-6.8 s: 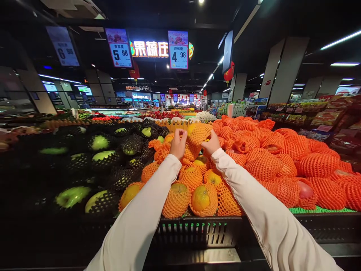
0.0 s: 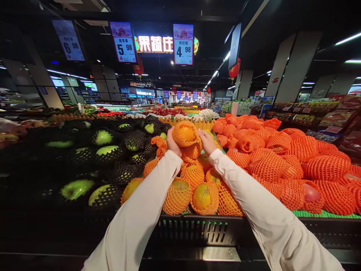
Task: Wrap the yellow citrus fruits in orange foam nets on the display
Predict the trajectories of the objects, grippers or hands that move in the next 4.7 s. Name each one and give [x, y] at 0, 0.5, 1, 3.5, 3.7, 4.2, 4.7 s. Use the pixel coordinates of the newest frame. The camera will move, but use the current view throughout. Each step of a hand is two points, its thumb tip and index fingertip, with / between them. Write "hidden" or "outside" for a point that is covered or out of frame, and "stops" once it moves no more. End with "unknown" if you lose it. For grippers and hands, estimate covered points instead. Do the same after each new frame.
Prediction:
yellow citrus fruit: [186, 134] [191, 140] [193, 134] [198, 132] [195, 139] [188, 141] hidden
orange foam net: [186, 134] [190, 140] [193, 134] [199, 131] [196, 139] [188, 142] hidden
yellow citrus fruit: hidden hidden hidden hidden [222, 118] [253, 122] [247, 124]
right hand: [196, 129]/[194, 134] [194, 133]/[198, 136] [184, 144]/[196, 125] [208, 140]/[213, 132] [214, 122]/[228, 116] [239, 120]/[266, 115] [231, 124]/[265, 112]

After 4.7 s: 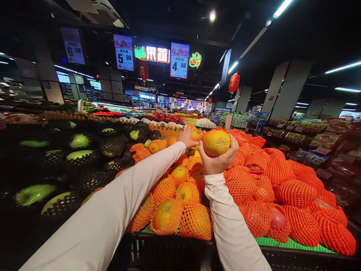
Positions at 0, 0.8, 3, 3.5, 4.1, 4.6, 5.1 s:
yellow citrus fruit: [217, 143] [225, 142] [188, 158] [187, 159] [183, 165] stops
orange foam net: [193, 133] [190, 132] [167, 142] [182, 142] [183, 151] [186, 148] [193, 145]
left hand: [198, 143]/[191, 128] [197, 134]/[189, 137] [160, 131]/[163, 133] [172, 141]/[175, 127] [176, 150]/[183, 145] [176, 149]/[175, 144] [181, 156]/[179, 151]
right hand: [203, 141]/[233, 133] [211, 139]/[238, 136] [182, 163]/[193, 153] [184, 158]/[193, 145] [189, 144]/[185, 150] [191, 155]/[197, 146] [205, 142]/[204, 144]

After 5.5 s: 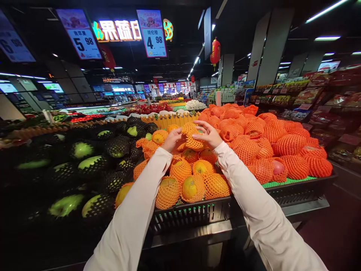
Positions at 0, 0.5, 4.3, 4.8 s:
orange foam net: [192, 136] [197, 133] [199, 144] [197, 147]
left hand: [188, 136]/[189, 131] [191, 137]/[193, 133] [190, 148]/[185, 145] [191, 147]/[185, 146]
right hand: [193, 136]/[195, 123] [201, 130]/[198, 122] [206, 148]/[197, 138] [194, 155]/[194, 140]

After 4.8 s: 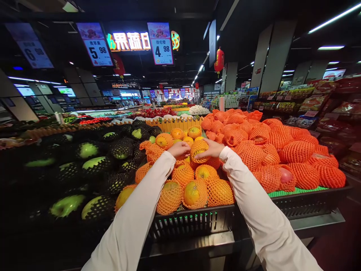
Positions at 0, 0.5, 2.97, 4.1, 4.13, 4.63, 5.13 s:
yellow citrus fruit: [200, 151] [195, 140] [187, 141] [201, 135] [200, 135] [183, 146] [181, 149]
orange foam net: [200, 151] [195, 140] [187, 141] [202, 135] [202, 135] [183, 146] [181, 149]
orange foam net: hidden hidden hidden hidden hidden [167, 129] [176, 133]
left hand: [194, 151]/[188, 150] [186, 133]/[183, 132] unknown
right hand: [197, 159]/[197, 144] [196, 133]/[195, 134] [191, 141]/[200, 138] [195, 144]/[207, 130] [195, 144]/[207, 130] [183, 159]/[185, 137] [188, 135]/[185, 137]

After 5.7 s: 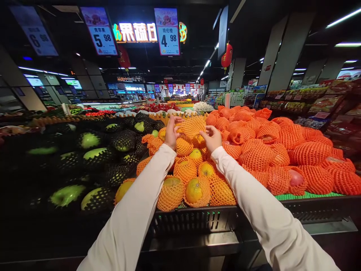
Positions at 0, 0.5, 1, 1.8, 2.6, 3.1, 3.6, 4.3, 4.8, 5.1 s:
orange foam net: [191, 128] [178, 128] [176, 127] [177, 128] [170, 115] [179, 119] [184, 125] [183, 126] [198, 133] [200, 128]
yellow citrus fruit: hidden hidden [199, 135] [211, 129] [208, 121] [205, 134] [202, 134] [203, 141] [204, 144] [204, 144]
left hand: [179, 117]/[182, 122] [180, 130]/[179, 131] [181, 131]/[181, 133] [181, 131]/[180, 134] [169, 117]/[170, 119] [176, 121]/[176, 126] [181, 125]/[178, 131] [180, 125]/[176, 130] [194, 128]/[199, 125] [193, 128]/[189, 122]
right hand: [198, 131]/[202, 129] [212, 121]/[214, 119] unknown

